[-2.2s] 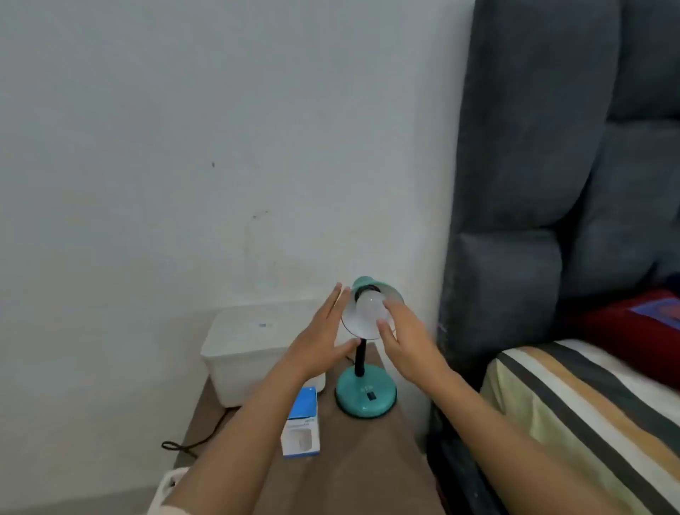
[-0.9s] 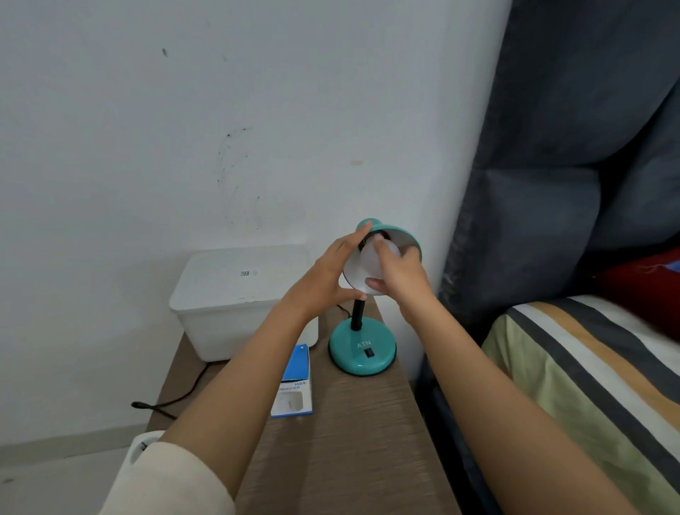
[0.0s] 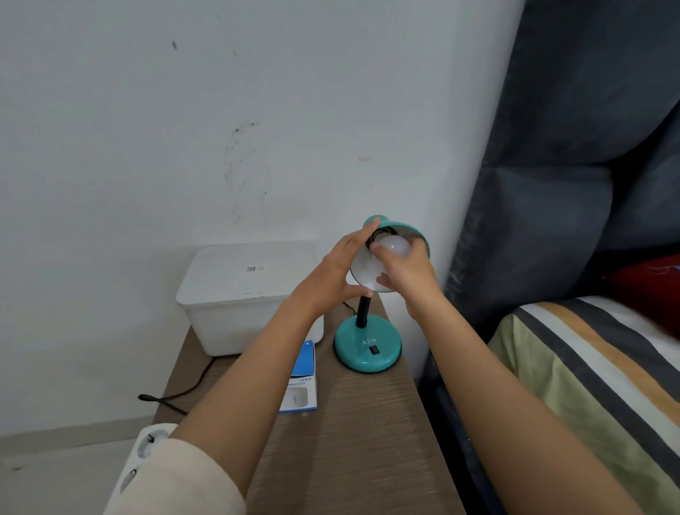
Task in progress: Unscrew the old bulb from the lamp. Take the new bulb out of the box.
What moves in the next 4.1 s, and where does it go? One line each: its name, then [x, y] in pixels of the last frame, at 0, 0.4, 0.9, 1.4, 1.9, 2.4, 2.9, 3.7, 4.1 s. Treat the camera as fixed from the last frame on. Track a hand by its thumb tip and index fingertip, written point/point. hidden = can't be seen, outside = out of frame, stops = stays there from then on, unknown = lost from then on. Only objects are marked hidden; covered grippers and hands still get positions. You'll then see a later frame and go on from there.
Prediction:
white light bulb: [391, 247] [389, 253] [382, 341] [352, 400] [331, 412] stops
blue and white bulb carton: [302, 378] [302, 378] [302, 378] [293, 375] [294, 378] [287, 388] [288, 395] stops
left hand: [373, 293]/[376, 220] [373, 291]/[374, 218] [328, 321]/[315, 292] [312, 387]/[272, 333] [311, 390]/[281, 338] [305, 397]/[272, 343] [307, 405]/[260, 340] [306, 406]/[263, 343] [308, 408]/[263, 345]
right hand: [376, 238]/[398, 238] [373, 256]/[396, 240] [363, 351]/[383, 320] [342, 408]/[357, 379] [326, 369]/[333, 341] [291, 373]/[286, 359] [290, 314]/[289, 307] [277, 389]/[273, 388] [275, 394]/[268, 367]

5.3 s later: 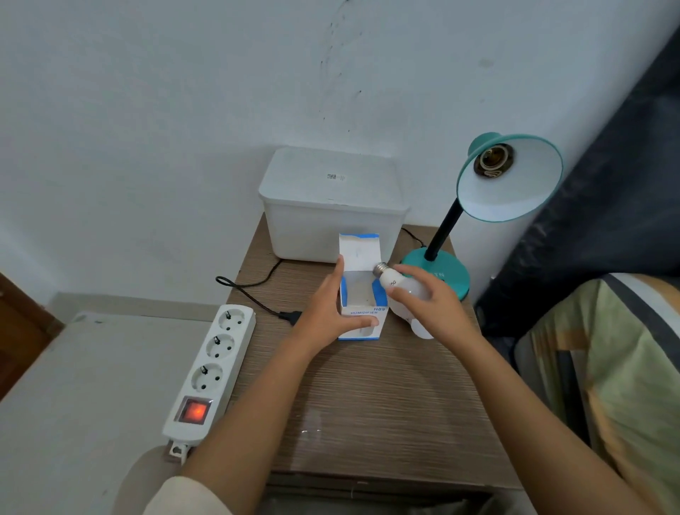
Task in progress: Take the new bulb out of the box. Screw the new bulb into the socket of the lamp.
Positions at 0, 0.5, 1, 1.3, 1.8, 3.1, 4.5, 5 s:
white light bulb: [403, 286] [407, 265] [400, 273] [398, 281] [398, 278] [512, 172] [514, 172] [508, 173]
blue and white bulb carton: [362, 306] [365, 304] [364, 305] [364, 304] [364, 305] [385, 306] stops
left hand: [377, 319]/[339, 253] [378, 322]/[345, 252] [377, 322]/[358, 265] [373, 321]/[362, 269] [374, 319]/[364, 268] [485, 217]/[509, 130] [480, 218]/[504, 134] [481, 221]/[508, 132]
right hand: [390, 286]/[391, 263] [397, 245]/[402, 245] [381, 284]/[394, 250] [380, 291]/[395, 255] [378, 290]/[393, 253] [503, 166]/[529, 157] [501, 164]/[521, 174] [495, 166]/[519, 171]

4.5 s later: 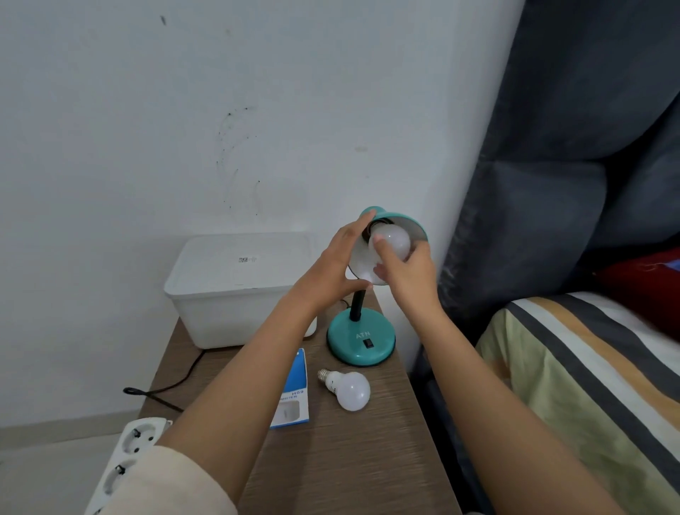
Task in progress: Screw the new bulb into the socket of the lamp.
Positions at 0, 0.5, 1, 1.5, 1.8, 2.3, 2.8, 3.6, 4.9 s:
left hand: [372, 284]/[370, 213] [373, 287]/[372, 211] [373, 285]/[370, 211] [374, 285]/[371, 212] [371, 284]/[370, 211] [371, 285]/[369, 212] [370, 286]/[368, 212] [373, 285]/[372, 211] [233, 291]/[207, 270]
right hand: [374, 238]/[398, 240] [370, 240]/[397, 238] [369, 246]/[400, 224] [367, 246]/[396, 238] [370, 242]/[398, 232] [370, 248]/[397, 229] [381, 231]/[396, 224] [371, 243]/[392, 218] [313, 303]/[321, 308]

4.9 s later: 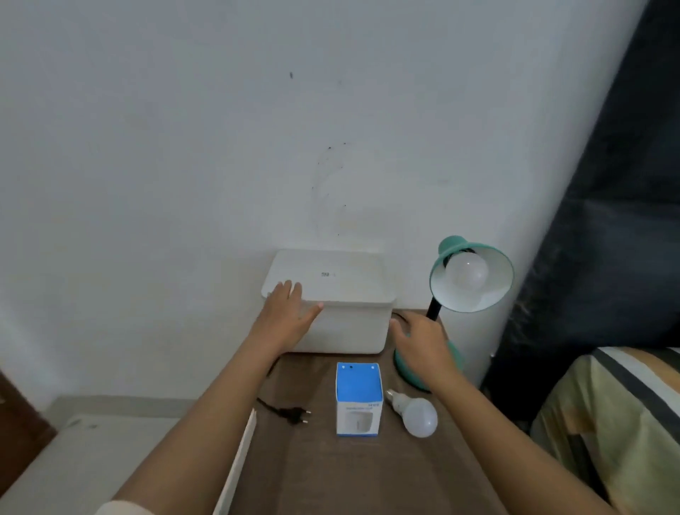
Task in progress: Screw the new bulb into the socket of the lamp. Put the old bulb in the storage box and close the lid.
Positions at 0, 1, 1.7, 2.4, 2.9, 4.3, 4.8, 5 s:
white light bulb: [414, 414] [414, 414] [414, 414] [414, 414] [414, 414] [415, 374] [355, 269] [344, 271]
white storage box lid: [329, 276] [323, 254] [336, 455] outside [352, 501] [355, 506] stops
left hand: [323, 302]/[300, 280] [300, 283]/[275, 250] outside/[247, 468] outside outside [308, 296]/[261, 278] [308, 297]/[264, 274] [309, 298]/[267, 274]
right hand: [395, 321]/[399, 327] [366, 266]/[394, 247] [410, 511]/[445, 445] outside outside [403, 385]/[425, 359] [346, 274]/[358, 261] [335, 280]/[348, 262]

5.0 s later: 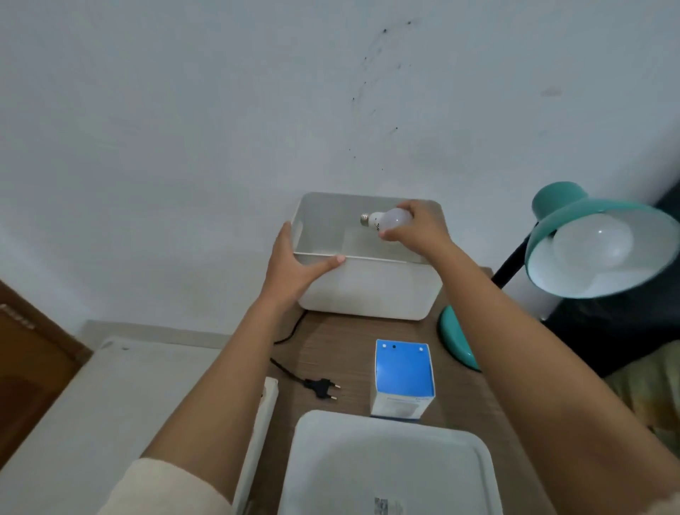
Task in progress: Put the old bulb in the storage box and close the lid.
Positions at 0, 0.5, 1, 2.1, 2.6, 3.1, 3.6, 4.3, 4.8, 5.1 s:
white light bulb: [390, 221] [386, 230] [396, 255] [396, 255] hidden hidden hidden hidden hidden hidden
white storage box lid: [389, 478] [389, 478] [389, 478] [392, 477] [372, 274] [366, 229] [373, 222] [372, 226] stops
left hand: [344, 257]/[291, 220] [344, 257]/[293, 223] [328, 437]/[302, 397] [304, 509]/[268, 444] [301, 269]/[268, 236] [318, 216]/[299, 213] [322, 212]/[307, 215] [320, 216]/[311, 206] [310, 222]/[296, 206] [311, 225]/[292, 210]
right hand: [378, 233]/[394, 208] [384, 234]/[403, 211] [471, 415]/[483, 379] outside/[552, 491] [462, 284]/[483, 253] [430, 219]/[429, 214] [442, 219]/[439, 223] [439, 228]/[455, 212] [439, 234]/[452, 217] [441, 236]/[451, 218]

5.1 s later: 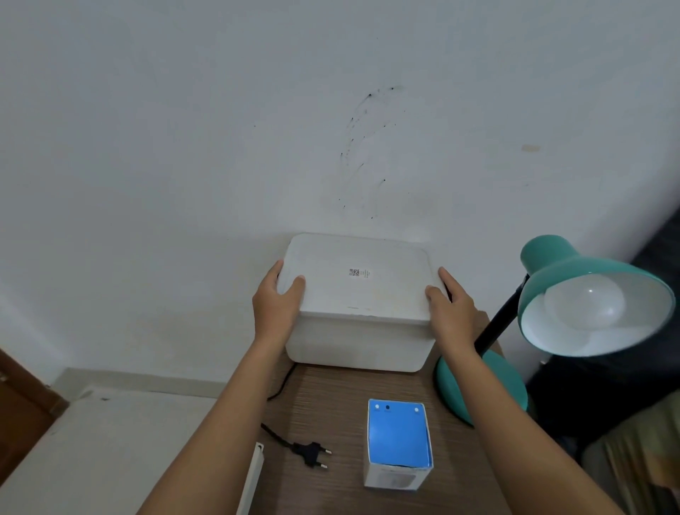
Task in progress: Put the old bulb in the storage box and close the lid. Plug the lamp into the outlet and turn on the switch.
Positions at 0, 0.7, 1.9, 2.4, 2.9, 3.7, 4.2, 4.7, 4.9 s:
black lamp plug with cord: [310, 453] [310, 453] [262, 448] [223, 470] [223, 467] [217, 474] [217, 484] [221, 496] hidden
left hand: [300, 275]/[281, 259] [278, 306]/[254, 285] outside/[225, 483] [239, 514]/[221, 466] [240, 514]/[220, 463] outside/[214, 465] outside/[223, 468] [205, 496]/[195, 466] [278, 424]/[267, 396]
right hand: [432, 286]/[441, 266] [415, 317]/[420, 292] [259, 431]/[260, 419] [221, 454]/[227, 440] [224, 453]/[232, 439] [220, 453]/[225, 446] [220, 472]/[227, 467] [284, 439]/[288, 440] [380, 414]/[386, 407]

